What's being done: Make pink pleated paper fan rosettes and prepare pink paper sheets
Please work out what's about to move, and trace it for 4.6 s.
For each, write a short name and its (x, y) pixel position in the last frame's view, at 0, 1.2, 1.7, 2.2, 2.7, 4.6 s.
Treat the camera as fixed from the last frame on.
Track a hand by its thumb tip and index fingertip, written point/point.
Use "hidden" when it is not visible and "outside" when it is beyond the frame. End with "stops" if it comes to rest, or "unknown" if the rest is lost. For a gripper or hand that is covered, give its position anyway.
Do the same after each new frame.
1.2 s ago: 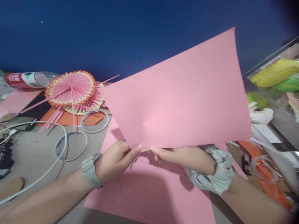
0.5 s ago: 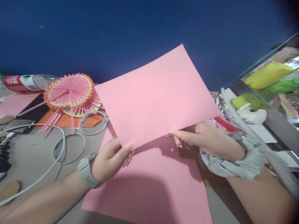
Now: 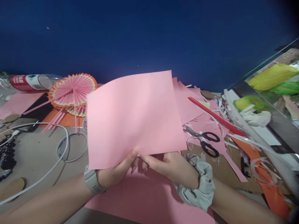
pink paper sheet: (136, 118) (99, 108) (97, 109) (124, 114) (147, 119) (120, 109)
left hand: (139, 149)/(134, 174) (131, 136)/(125, 159) (130, 136)/(124, 159) (136, 142)/(133, 169) (145, 150)/(145, 175) (128, 135)/(124, 157)
right hand: (140, 154)/(142, 169) (161, 135)/(165, 139) (167, 130)/(170, 133) (163, 171)/(156, 160) (152, 144)/(164, 159) (156, 135)/(160, 142)

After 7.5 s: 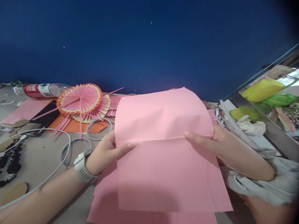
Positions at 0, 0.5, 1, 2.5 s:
pink paper sheet: (166, 146) (161, 134) (166, 179) (151, 180)
left hand: (133, 143)/(136, 136) (130, 138)/(135, 131) (121, 132)/(133, 140) (138, 153)/(141, 155)
right hand: (184, 133)/(178, 131) (184, 128)/(174, 123) (194, 122)/(187, 135) (160, 155)/(158, 160)

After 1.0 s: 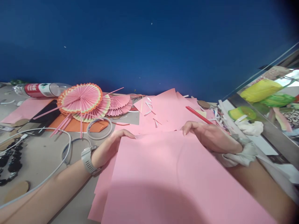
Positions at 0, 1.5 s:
pink paper sheet: (166, 177) (151, 178)
left hand: (122, 131)/(134, 139) (139, 152)/(142, 154)
right hand: (193, 121)/(187, 134) (160, 153)/(158, 159)

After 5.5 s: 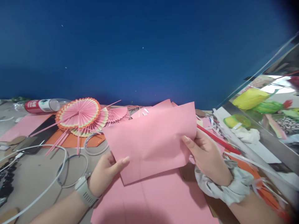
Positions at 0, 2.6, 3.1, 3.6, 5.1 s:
pink paper sheet: (152, 143) (163, 153) (161, 156) (151, 177) (149, 197)
left hand: (129, 157)/(123, 169) (132, 161)/(129, 143) (122, 167)/(128, 154) (135, 166)/(129, 136) (132, 157)/(122, 166)
right hand: (183, 136)/(178, 133) (193, 157)/(186, 141) unknown

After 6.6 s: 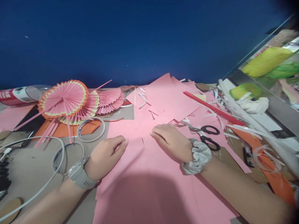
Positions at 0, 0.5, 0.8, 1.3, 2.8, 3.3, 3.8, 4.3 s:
pink paper sheet: (161, 174) (175, 184) (184, 180) (186, 175) (184, 175) stops
pink paper half sheet: (121, 177) (123, 182) (125, 179) hidden (130, 176) (129, 177) (128, 176) (126, 177)
left hand: (127, 142)/(120, 152) (123, 138)/(125, 128) (134, 172)/(136, 143) unknown
right hand: (153, 133)/(158, 140) (156, 129)/(158, 134) (161, 156)/(159, 134) (163, 161)/(163, 138) (167, 160)/(162, 139) unknown

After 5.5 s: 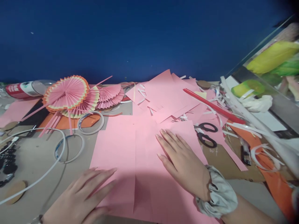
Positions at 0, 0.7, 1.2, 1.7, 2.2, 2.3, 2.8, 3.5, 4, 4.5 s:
pink paper sheet: (168, 171) (168, 171) (168, 171) (168, 171) (168, 171) (168, 171) (168, 171) (164, 163) (153, 157) (153, 127)
pink paper half sheet: (114, 163) (223, 87) (183, 84) (177, 98) (178, 90) (182, 90) (176, 97) (163, 97) stops
left hand: (104, 201)/(116, 182) (206, 83)/(217, 73) (175, 98)/(182, 83) (163, 118)/(163, 114) (174, 106)/(165, 111) (181, 102)/(172, 107) (162, 101)/(166, 97) (146, 156)/(146, 129) (138, 141)/(128, 111) (140, 139)/(141, 145)
right hand: (161, 154)/(157, 136) (161, 153)/(156, 135) (160, 153)/(155, 136) (160, 152)/(155, 136) (160, 153)/(155, 137) (159, 153)/(155, 137) (160, 153)/(155, 136) (186, 135)/(190, 124) (187, 117)/(189, 121) (193, 121)/(234, 94)

